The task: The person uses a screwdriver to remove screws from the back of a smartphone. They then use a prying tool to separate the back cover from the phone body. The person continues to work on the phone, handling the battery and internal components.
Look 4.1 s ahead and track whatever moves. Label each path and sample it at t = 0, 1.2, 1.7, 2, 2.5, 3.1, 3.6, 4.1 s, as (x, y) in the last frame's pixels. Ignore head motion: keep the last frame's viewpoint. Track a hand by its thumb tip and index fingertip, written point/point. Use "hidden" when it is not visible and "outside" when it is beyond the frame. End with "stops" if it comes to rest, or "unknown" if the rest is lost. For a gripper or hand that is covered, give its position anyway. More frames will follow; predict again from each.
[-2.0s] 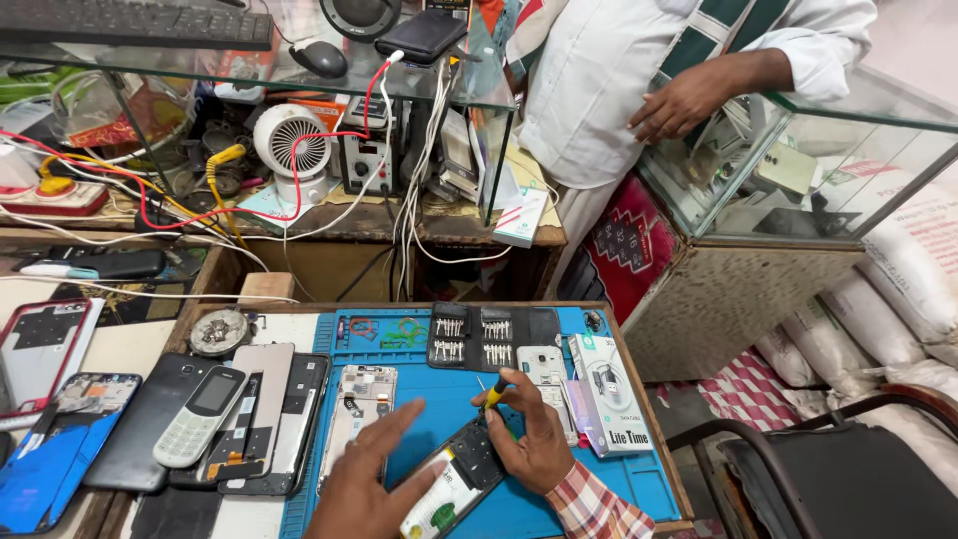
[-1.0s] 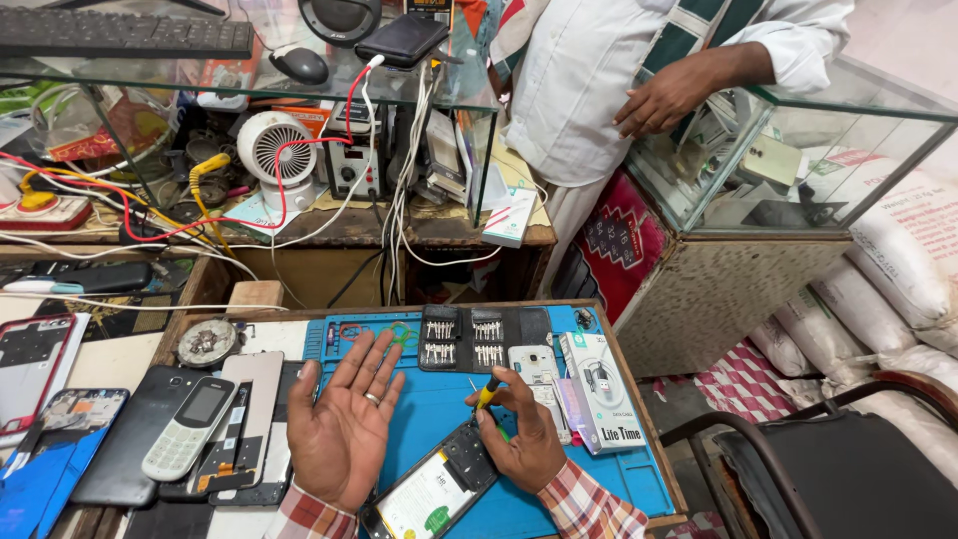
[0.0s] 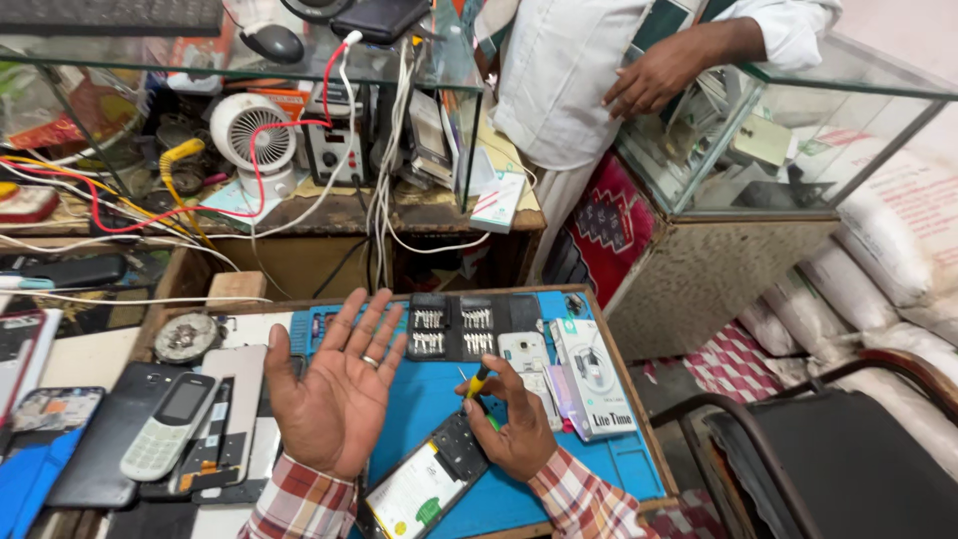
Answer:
black smartphone with exposed battery: (427, 479) (422, 480) (420, 481) (437, 474) (435, 473) (433, 459) (445, 446) (425, 425)
yellow and black screwdriver: (476, 385) (470, 384) (469, 386) (470, 382) (471, 379) (577, 340) (574, 340) (505, 381)
left hand: (273, 331)/(365, 295) (369, 364)/(197, 302) (401, 402)/(329, 322) (440, 510)/(427, 456) (444, 518)/(425, 453) (440, 505)/(428, 443) (437, 537)/(401, 450) (433, 518)/(397, 443)
right hand: (471, 408)/(487, 355) (463, 408)/(480, 353) (462, 409)/(478, 356) (459, 406)/(478, 353) (462, 402)/(485, 345) (571, 345)/(626, 316) (552, 352)/(617, 308) (489, 411)/(532, 348)

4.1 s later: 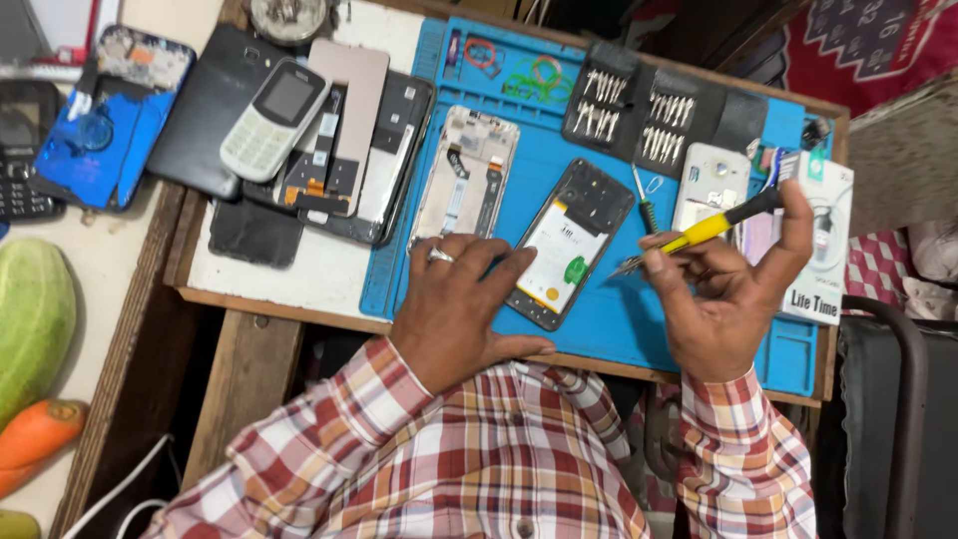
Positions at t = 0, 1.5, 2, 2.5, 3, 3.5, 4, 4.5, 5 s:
yellow and black screwdriver: (704, 231) (597, 301) (607, 290) (589, 304) (606, 295) (601, 296) (604, 290) (598, 301) (608, 291)
left hand: (547, 349)/(526, 252) (534, 339)/(515, 275) (531, 338)/(511, 276) (535, 339)/(514, 278) (534, 343)/(515, 283) (539, 335)/(520, 274) (543, 336)/(521, 277) stops
right hand: (658, 258)/(782, 202) (565, 314)/(638, 282) (581, 317)/(645, 256) (557, 316)/(617, 282) (577, 316)/(642, 264) (578, 313)/(639, 263) (581, 316)/(642, 257) (562, 319)/(624, 271) (582, 316)/(642, 258)

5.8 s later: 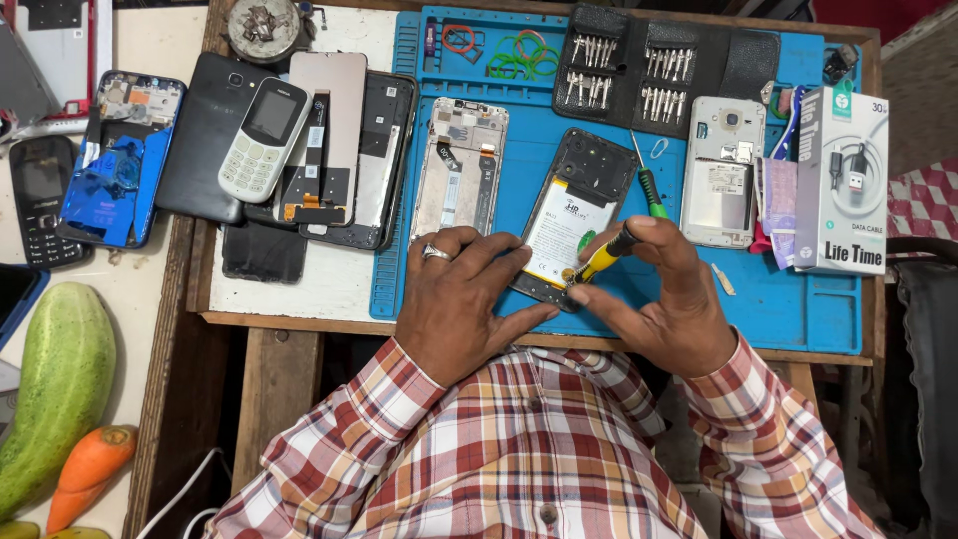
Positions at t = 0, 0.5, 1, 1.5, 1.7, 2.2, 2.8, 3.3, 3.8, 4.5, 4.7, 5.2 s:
black smartphone with exposed battery: (572, 219) (572, 218) (571, 221) (570, 217) (560, 215) (561, 215) (557, 216) (562, 215) (562, 207) (554, 208) (551, 208) (545, 210)
yellow and black screwdriver: (603, 258) (605, 259) (618, 262) (646, 253) (652, 250) (646, 252) (621, 276) (626, 283) (627, 268) (629, 263) (620, 266) (656, 226)
left hand: (550, 314)/(521, 254) (550, 315)/(520, 254) (551, 315)/(521, 255) (558, 317)/(518, 258) (558, 311)/(515, 257) (557, 312)/(517, 255) (552, 310)/(513, 252) (554, 311)/(519, 254) (558, 303)/(517, 249) (541, 303)/(513, 245) (537, 303)/(513, 245) (517, 297)/(512, 250)
right hand: (579, 296)/(627, 221) (586, 291)/(634, 216) (596, 294)/(660, 218) (611, 291)/(689, 204) (614, 284)/(700, 213) (614, 286)/(693, 214) (589, 291)/(662, 240) (602, 299)/(663, 250) (598, 289)/(669, 230) (597, 288)/(671, 231) (598, 293)/(652, 236) (610, 257)/(715, 188)

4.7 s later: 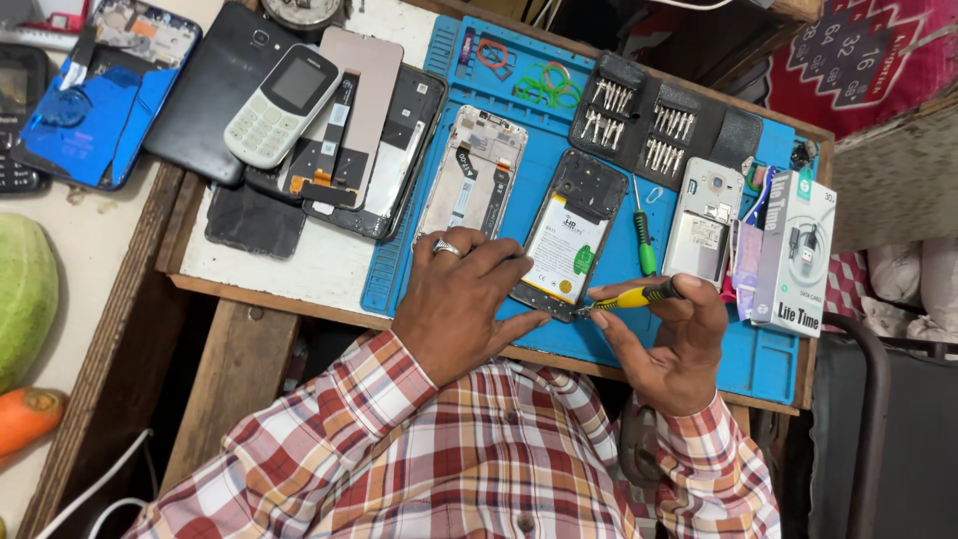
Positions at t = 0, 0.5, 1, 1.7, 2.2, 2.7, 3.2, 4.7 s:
yellow and black screwdriver: (630, 298) (666, 267) (617, 272) (613, 273) (574, 293) (587, 282) (586, 279) (579, 277)
left hand: (542, 322)/(525, 263) (521, 314)/(523, 268) stops
right hand: (599, 321)/(672, 274) (616, 289)/(726, 242) (580, 295)/(665, 246) (580, 295)/(660, 250) (554, 309)/(610, 274) (561, 298)/(633, 259) (555, 297)/(630, 256) (550, 296)/(618, 239)

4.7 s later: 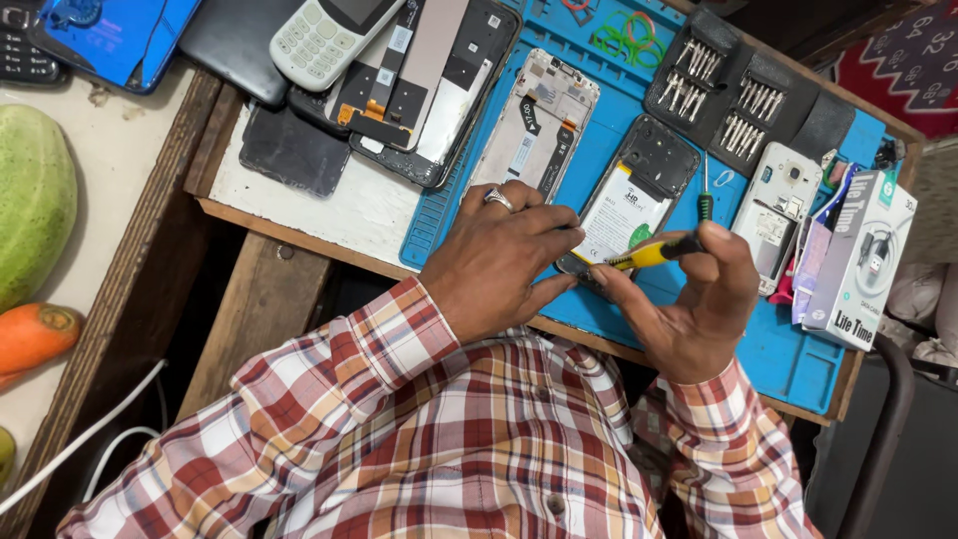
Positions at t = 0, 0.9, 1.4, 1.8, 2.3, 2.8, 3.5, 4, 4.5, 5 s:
black smartphone with exposed battery: (629, 205) (635, 201) (635, 205) (639, 207) (641, 209) (639, 207) (639, 208) (643, 208) (641, 206) (630, 170)
yellow and black screwdriver: (647, 256) (654, 258) (644, 246) (655, 251) (661, 248) (657, 254) (755, 246) (780, 232) (758, 241) (758, 254)
left hand: (568, 283)/(573, 238) (574, 283)/(575, 235) (575, 285)/(576, 237) (578, 284)/(582, 237) (577, 286)/(580, 239) (576, 286)/(577, 237) (575, 291)/(577, 240) (585, 288)/(588, 230) (633, 296)/(686, 150) (630, 174)/(645, 94)
right hand: (604, 272)/(708, 218) (612, 280)/(708, 230) (611, 277)/(692, 204) (620, 276)/(708, 214) (627, 276)/(726, 210) (617, 275)/(726, 227) (697, 274)/(838, 243) (747, 260)/(882, 221) (742, 271)/(839, 213) (749, 286)/(789, 221)

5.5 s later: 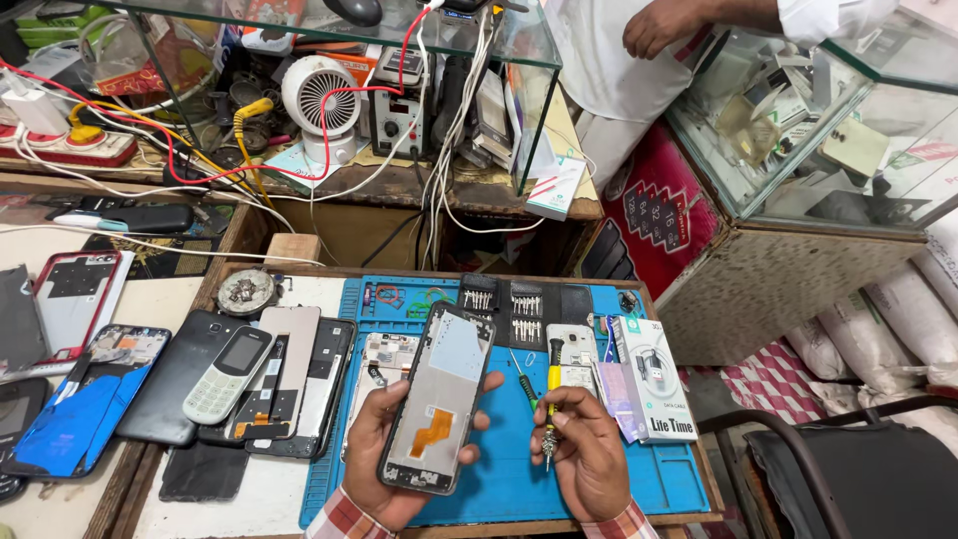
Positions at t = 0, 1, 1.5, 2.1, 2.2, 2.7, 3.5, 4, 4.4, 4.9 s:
black smartphone with exposed battery: (437, 398) (488, 440) (492, 442) (497, 436) (497, 437) (481, 429) (464, 422) (467, 429) (469, 415) (469, 417)
yellow and black screwdriver: (552, 389) (526, 405) (527, 399) (532, 394) (533, 395) (548, 382) (507, 390) (512, 400) stops
folded purple banknote: hidden hidden hidden hidden hidden hidden (616, 142) (616, 142) (633, 164) (635, 186)
left hand: (401, 382)/(465, 360) (467, 428)/(479, 418) (470, 429)/(485, 418) (469, 427)/(483, 417) (467, 427)/(482, 415) (460, 419)/(463, 383) (478, 442)/(452, 373) (474, 461)/(459, 403) (471, 456)/(459, 416) (458, 444)/(449, 411)
right hand: (562, 418)/(548, 401) (518, 418)/(511, 429) (528, 417)/(513, 423) (532, 409)/(521, 416) (529, 409)/(521, 417) (524, 410)/(519, 397) (501, 430)/(506, 395) (621, 291)/(621, 272) (661, 174)/(657, 168) (639, 196)/(662, 173)

